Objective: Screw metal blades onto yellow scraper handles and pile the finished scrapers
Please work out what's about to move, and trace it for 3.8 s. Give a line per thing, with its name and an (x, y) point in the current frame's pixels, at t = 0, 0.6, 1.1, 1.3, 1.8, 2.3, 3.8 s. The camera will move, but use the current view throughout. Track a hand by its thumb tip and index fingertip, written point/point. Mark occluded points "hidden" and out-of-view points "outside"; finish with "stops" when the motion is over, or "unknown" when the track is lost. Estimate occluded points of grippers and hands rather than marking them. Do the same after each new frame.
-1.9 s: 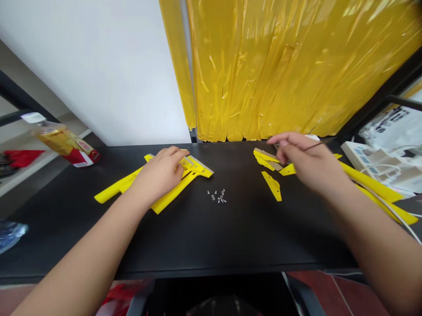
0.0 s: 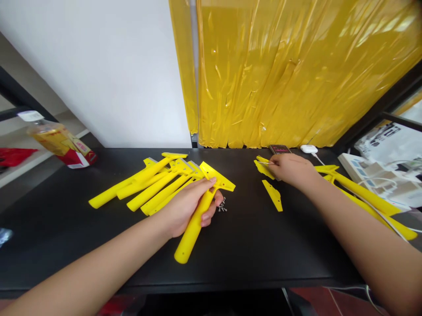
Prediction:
yellow scraper handle: (199, 212) (199, 216) (200, 219) (200, 221) (200, 227) (196, 221) (204, 232)
metal scraper blade: (265, 162) (250, 176) (252, 177) (247, 179) (239, 203) (226, 189) (237, 191)
yellow blade clamp plate: (264, 169) (250, 182) (250, 190) stops
left hand: (217, 178)/(219, 203) (221, 181)/(218, 202) (225, 186)/(219, 196) (226, 188)/(220, 197) (231, 196)/(229, 205) (222, 185)/(217, 197) (234, 195)/(234, 207)
right hand: (270, 166)/(273, 170) (254, 182)/(261, 185) (257, 178)/(263, 183) (252, 177)/(252, 182) (234, 204)/(247, 207) (236, 197)/(246, 204) (233, 190)/(243, 199)

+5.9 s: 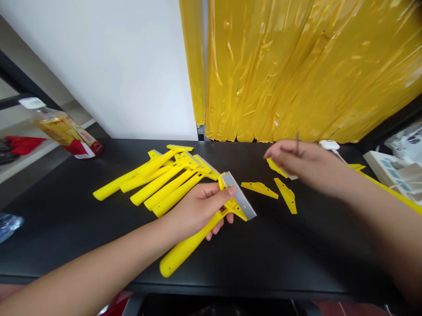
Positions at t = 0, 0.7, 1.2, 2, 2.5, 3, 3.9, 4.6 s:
metal scraper blade: (239, 196) (239, 194) (238, 196) (234, 189) (235, 188) (235, 189) (236, 192) (238, 196)
yellow blade clamp plate: (260, 189) (260, 189) (260, 189) (260, 189) (260, 189) (260, 189) (262, 174) (248, 192)
small screwdriver: (297, 143) hidden hidden (311, 132) hidden hidden hidden (275, 179)
right hand: (269, 155)/(269, 160) (242, 194)/(244, 203) (242, 195)/(246, 206) (298, 141)/(299, 134) (299, 146)/(301, 139) unknown

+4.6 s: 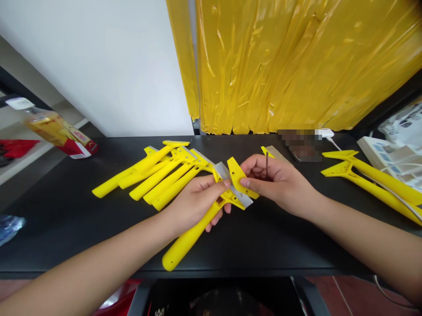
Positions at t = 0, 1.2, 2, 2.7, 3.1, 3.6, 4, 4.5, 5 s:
yellow scraper handle: (200, 225) (204, 223) (205, 221) (202, 219) (200, 212) (199, 212) (198, 213) (199, 211) (210, 183)
metal scraper blade: (233, 185) (231, 182) (230, 173) (230, 174) (227, 174) (226, 174) (226, 173) (226, 168) (230, 162)
yellow blade clamp plate: (241, 180) (236, 183) (230, 186) (228, 182) (222, 178) (222, 178) (222, 177) (222, 172) (222, 166)
small screwdriver: (267, 167) (251, 170) (239, 175) (239, 174) (240, 168) (238, 169) (239, 169) (251, 163) (248, 168)
left hand: (233, 180)/(229, 198) (228, 181)/(229, 194) (232, 178)/(229, 195) (232, 182)/(227, 190) (226, 177)/(221, 188) (224, 176)/(219, 187) (224, 176)/(219, 187) (225, 175)/(220, 185) (228, 177)/(230, 178)
right hand: (239, 184)/(240, 177) (232, 190)/(246, 188) (231, 188)/(242, 191) (233, 182)/(239, 191) (235, 174)/(242, 189) (233, 178)/(239, 188) (235, 176)/(241, 187) (243, 170)/(245, 179) (240, 173)/(241, 192)

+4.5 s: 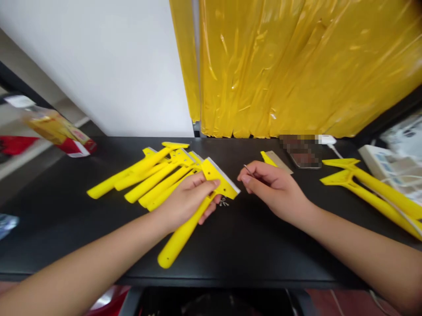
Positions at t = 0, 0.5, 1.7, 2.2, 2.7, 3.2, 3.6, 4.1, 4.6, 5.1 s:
yellow scraper handle: (194, 219) (207, 191) (199, 230) (191, 203) (190, 204) (198, 216) (193, 214) (193, 217) (194, 212) (193, 210)
metal scraper blade: (224, 175) (228, 169) (243, 199) (215, 163) (212, 162) (223, 172) (217, 168) (219, 171) (218, 170) (215, 167)
yellow blade clamp plate: (220, 180) (220, 174) (237, 206) (214, 171) (210, 169) (221, 181) (215, 176) (216, 179) (217, 178) (214, 175)
small screwdriver: (250, 172) (246, 177) (260, 185) (238, 204) (234, 205) (254, 176) (258, 185) (260, 181) (262, 173) (253, 169)
left hand: (223, 182)/(217, 193) (225, 186)/(228, 186) (243, 206)/(246, 223) (217, 168)/(225, 185) (215, 166)/(220, 186) (221, 177)/(223, 204) (219, 174)/(219, 198) (221, 176)/(220, 195) (220, 175)/(221, 195) (217, 172)/(218, 192)
right hand: (242, 178)/(243, 187) (238, 183)/(239, 201) (236, 183)/(235, 204) (233, 199)/(223, 198) (234, 198)/(232, 202) (234, 186)/(242, 195) (243, 178)/(251, 199) (240, 182)/(244, 193) (237, 179)/(243, 189) (243, 171)/(237, 181)

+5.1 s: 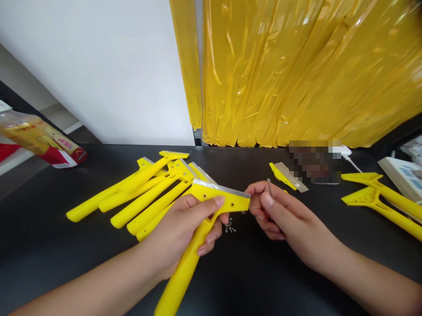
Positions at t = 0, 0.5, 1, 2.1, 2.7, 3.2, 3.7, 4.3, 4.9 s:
yellow scraper handle: (194, 249) (189, 238) (189, 239) (187, 238) (188, 239) (188, 242) (192, 257) (193, 259) (198, 255)
metal scraper blade: (222, 188) (207, 177) (209, 178) (205, 177) (206, 177) (209, 180) (221, 193) (228, 201) (229, 202)
yellow blade clamp plate: (220, 198) (207, 185) (208, 186) (205, 184) (206, 184) (208, 187) (220, 202) (225, 208) (227, 210)
small screwdriver: (270, 191) (264, 244) (263, 239) (291, 258) (274, 245) (291, 246) (319, 233) (308, 236) (304, 240)
small metal screw: hidden (233, 231) (233, 231) (233, 231) (233, 231) (241, 231) (241, 215) (236, 215) (237, 217)
left hand: (225, 195)/(226, 221) (215, 183)/(215, 202) (215, 185)/(216, 202) (212, 181)/(214, 200) (213, 182)/(214, 200) (216, 185)/(216, 204) (227, 200)/(223, 217) (231, 206)/(227, 229) (232, 206)/(226, 229)
right hand: (258, 194)/(248, 203) (255, 244)/(268, 254) (251, 239)/(247, 239) (271, 249)/(288, 272) (256, 239)/(283, 257) (271, 237)/(286, 258) (316, 226)/(312, 238) (293, 232)/(294, 244) (286, 237)/(294, 250)

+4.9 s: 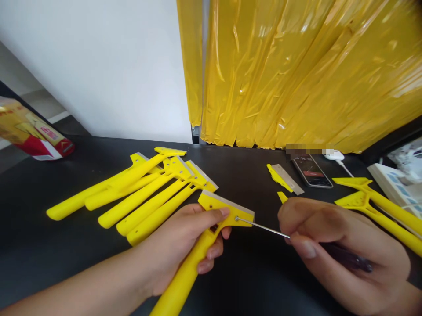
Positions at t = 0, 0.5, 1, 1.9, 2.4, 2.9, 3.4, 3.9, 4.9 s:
yellow scraper handle: (194, 259) (195, 260) (193, 264) (193, 271) (196, 268) (192, 265) (191, 265) stops
metal scraper blade: (229, 203) (231, 204) (230, 203) (232, 204) (229, 202) (224, 199) (223, 199) (224, 199) (222, 196)
yellow blade clamp plate: (226, 211) (228, 213) (228, 212) (228, 212) (226, 211) (221, 207) (220, 207) (222, 207) (219, 204)
small screwdriver: (310, 245) (311, 248) (314, 245) (322, 252) (309, 246) (275, 233) (274, 217) (282, 226) (278, 224)
small metal screw: (237, 219) (238, 222) (240, 221) (242, 224) (245, 222) (237, 217) (237, 215) (236, 218) (235, 214)
right hand: (290, 241)/(300, 256) (290, 244)/(298, 260) (294, 243)/(304, 258) (298, 241)/(302, 258) (304, 281)/(294, 260) (296, 257)/(281, 244) (284, 232)/(289, 218) (286, 230)/(304, 227) (284, 243)/(285, 240)

